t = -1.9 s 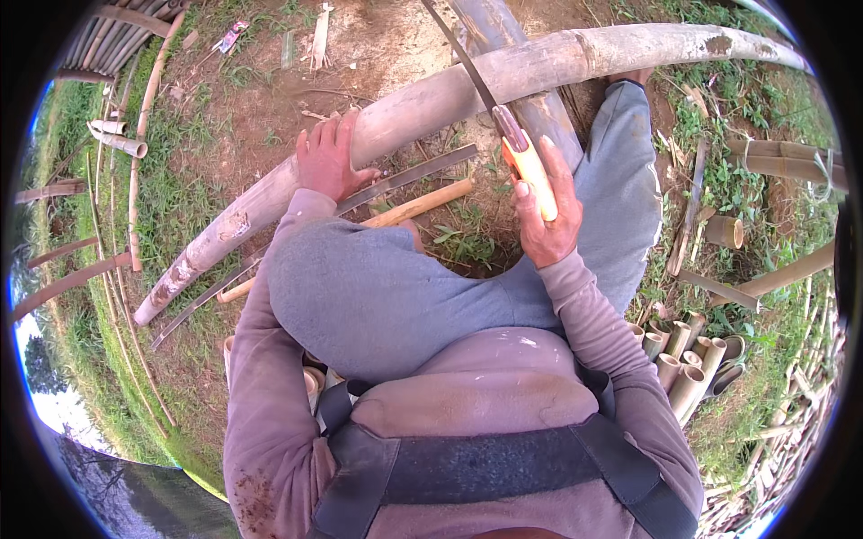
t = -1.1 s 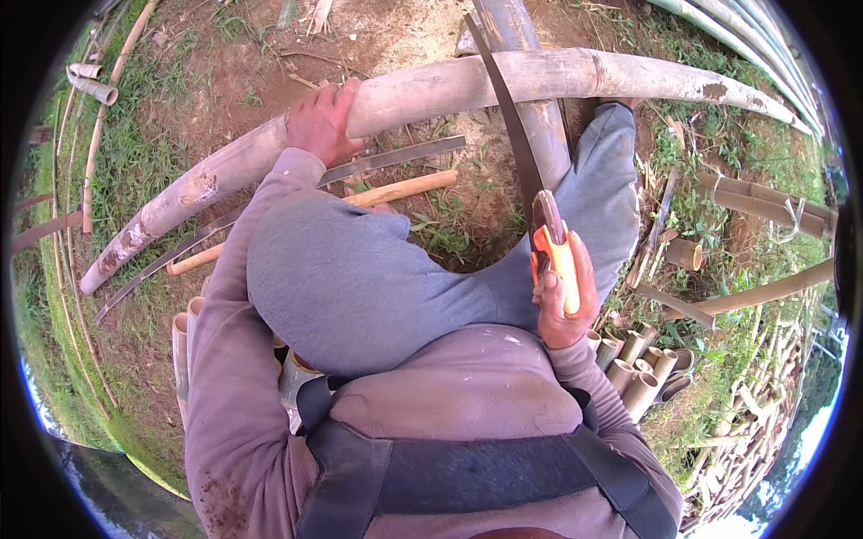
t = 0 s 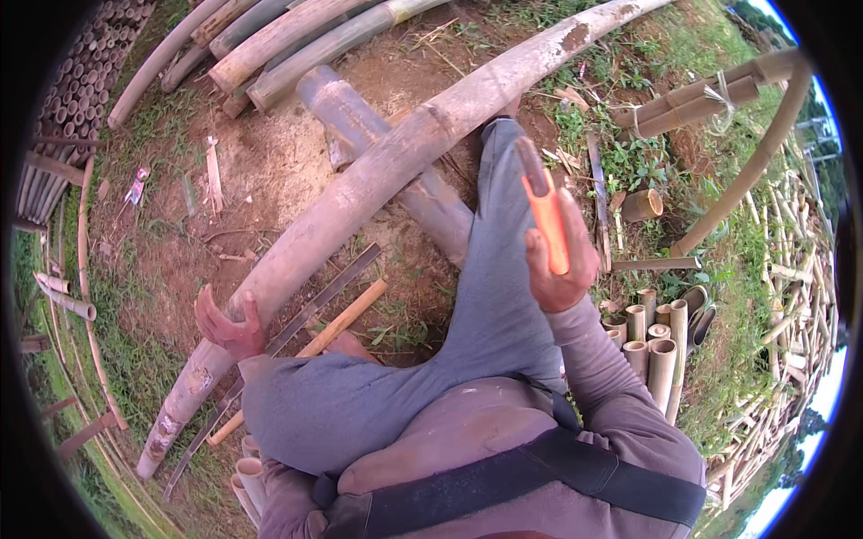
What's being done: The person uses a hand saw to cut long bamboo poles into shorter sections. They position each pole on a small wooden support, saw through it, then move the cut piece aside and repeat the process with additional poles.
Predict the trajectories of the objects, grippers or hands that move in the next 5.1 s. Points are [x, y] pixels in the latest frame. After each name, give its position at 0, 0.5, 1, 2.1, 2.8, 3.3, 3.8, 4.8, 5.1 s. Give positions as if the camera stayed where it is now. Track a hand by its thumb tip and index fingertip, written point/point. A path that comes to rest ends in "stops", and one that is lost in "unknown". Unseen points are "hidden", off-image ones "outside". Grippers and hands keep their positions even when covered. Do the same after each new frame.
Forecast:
hand saw with orange handle: [531, 164] [590, 190] [553, 147] [553, 147] [587, 165] [585, 195] [615, 186] [370, 177] [368, 179]
long pale bamboo pole: [371, 182] [400, 173] [372, 198] [296, 170] [303, 174] [330, 146] [340, 137] [326, 146] [325, 146]
left hand: [251, 298]/[206, 292] [195, 369]/[206, 353] [197, 380]/[203, 356] [190, 290]/[165, 299] [256, 261]/[218, 227] [248, 259]/[215, 224] [255, 250]/[223, 213] [254, 250]/[223, 206] [253, 251]/[223, 204]
right hand: [526, 230]/[563, 191] [590, 187]/[592, 200] [504, 95]/[485, 94] [491, 37]/[499, 44] [581, 167]/[580, 175] [552, 260]/[561, 248] [608, 218]/[617, 223] [418, 226]/[430, 185] [418, 221]/[428, 184]

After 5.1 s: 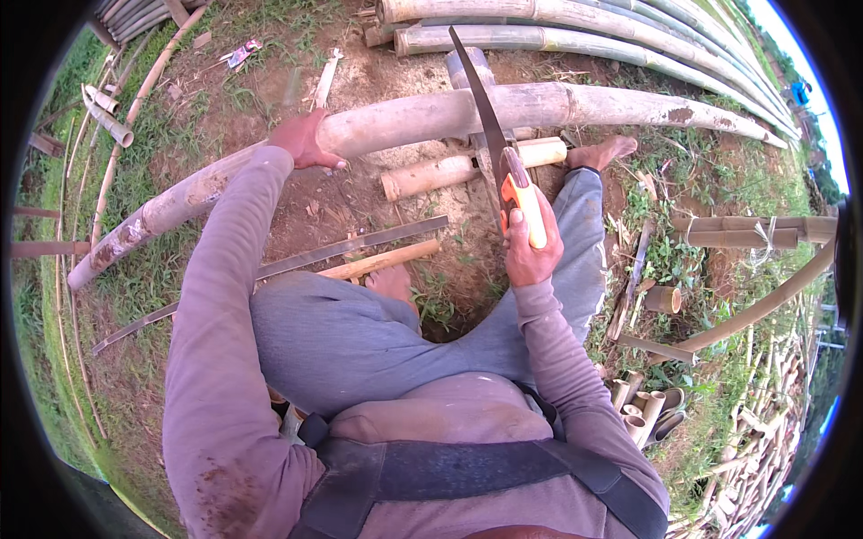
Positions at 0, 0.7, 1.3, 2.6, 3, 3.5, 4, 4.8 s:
hand saw with orange handle: [503, 155] [469, 113] [443, 154] [495, 231] [453, 148] [446, 118] [451, 92] [516, 230]
right hand: [514, 210]/[532, 186] [514, 174]/[527, 156] [518, 196]/[527, 178] [527, 293]/[545, 265] [518, 208]/[528, 188] [514, 175]/[523, 160] [509, 153]/[520, 138] [546, 307]/[552, 300]

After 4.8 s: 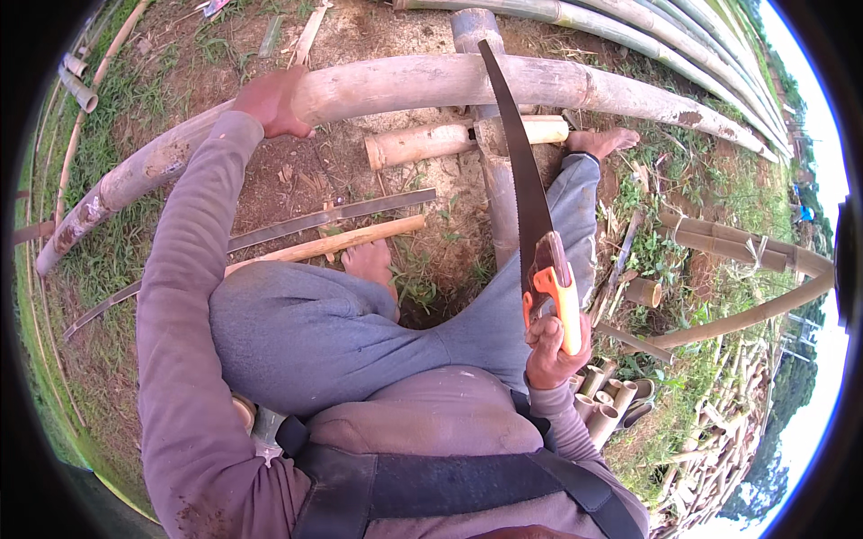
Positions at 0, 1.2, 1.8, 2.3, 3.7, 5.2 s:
hand saw with orange handle: [538, 232] [531, 224] [526, 200] [529, 224] [511, 58] [513, 64]
right hand: [547, 307]/[552, 298] [542, 282]/[544, 277] [537, 268]/[540, 265] [539, 288]/[542, 278] [524, 101]/[531, 104] [533, 125]/[538, 127]

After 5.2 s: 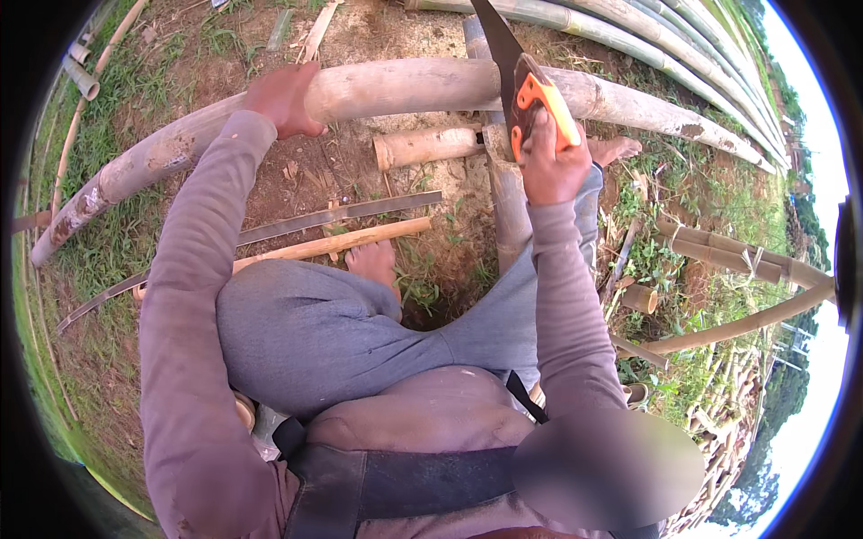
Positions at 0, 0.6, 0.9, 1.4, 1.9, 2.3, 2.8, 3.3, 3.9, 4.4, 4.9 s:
hand saw with orange handle: [518, 70] [515, 76] [527, 208] [520, 157] [513, 108] [513, 81] [518, 144] [531, 203] [514, 156] [476, 67] [477, 73]
left hand: [313, 130]/[309, 70] [312, 130]/[310, 65] [300, 132]/[298, 68] [302, 130]/[301, 66] [302, 127]/[304, 66] [310, 128]/[310, 65] [310, 130]/[310, 63] [303, 130]/[302, 65] [305, 132]/[304, 68] [301, 139]/[294, 75] [309, 95]/[297, 62]
right hand: [537, 132]/[541, 134] [529, 145]/[533, 145] [537, 281]/[540, 277] [530, 230]/[536, 228] [531, 175]/[535, 177] [531, 150]/[537, 154] [533, 217]/[540, 215] [546, 272]/[548, 268] [528, 228]/[535, 225] [492, 122]/[505, 122] [495, 126]/[511, 118]

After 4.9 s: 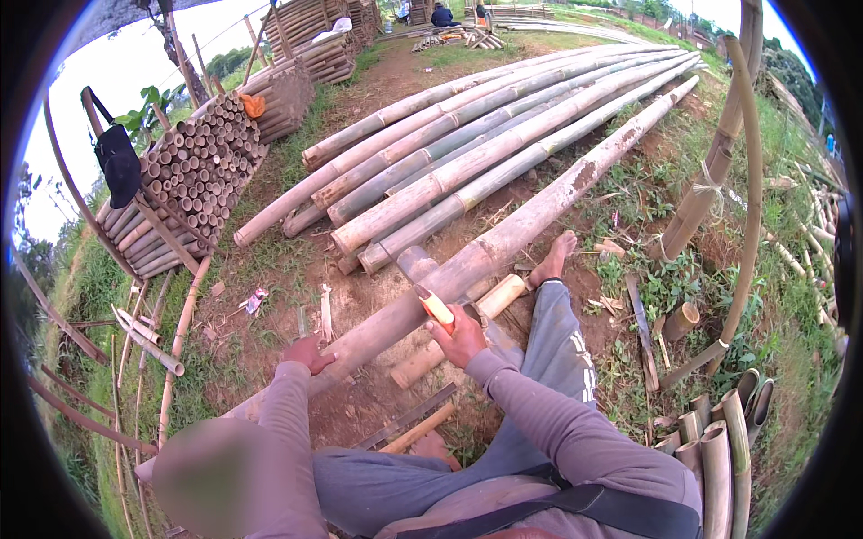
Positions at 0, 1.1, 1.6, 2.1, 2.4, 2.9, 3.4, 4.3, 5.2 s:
hand saw with orange handle: [422, 294] [424, 289] [424, 289] [424, 289] [424, 289] [424, 289] [424, 289] [433, 281] [497, 353]
left hand: [337, 357]/[322, 339] [347, 375]/[328, 345] [348, 375]/[328, 345] [348, 375]/[329, 345] [349, 375]/[329, 344] [349, 375]/[329, 344] [348, 377]/[329, 347] [348, 381]/[328, 344] [342, 382]/[325, 343]
right hand: [432, 324]/[444, 310] [505, 339]/[512, 335] [506, 339]/[513, 334] [507, 339]/[513, 334] [508, 339]/[513, 334] [507, 339]/[513, 333] [507, 340]/[514, 335] [442, 304]/[453, 300] [515, 385]/[523, 379]

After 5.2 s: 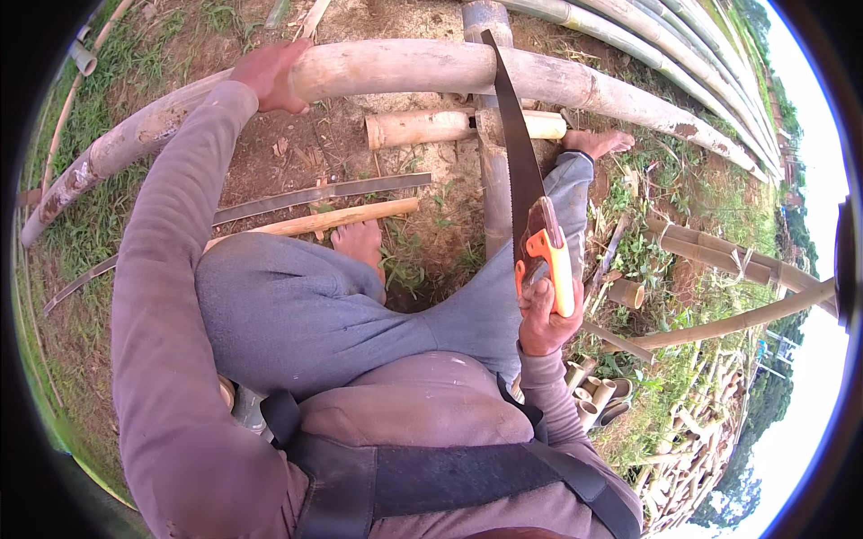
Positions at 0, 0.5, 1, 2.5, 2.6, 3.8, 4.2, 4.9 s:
hand saw with orange handle: [530, 199] [522, 166] [514, 111] [514, 70] [511, 71] [511, 96] [513, 67] [504, 114]
long pale bamboo pole: [440, 66] [440, 66] [447, 66] [456, 74] [453, 73] [450, 68] [453, 71] [443, 68]
right hand: [543, 265]/[548, 261] [531, 231]/[538, 228] [526, 175]/[531, 175] [529, 128]/[534, 133] [529, 120]/[534, 125] [524, 152]/[529, 155] [525, 109]/[525, 115] [517, 185]/[522, 184]

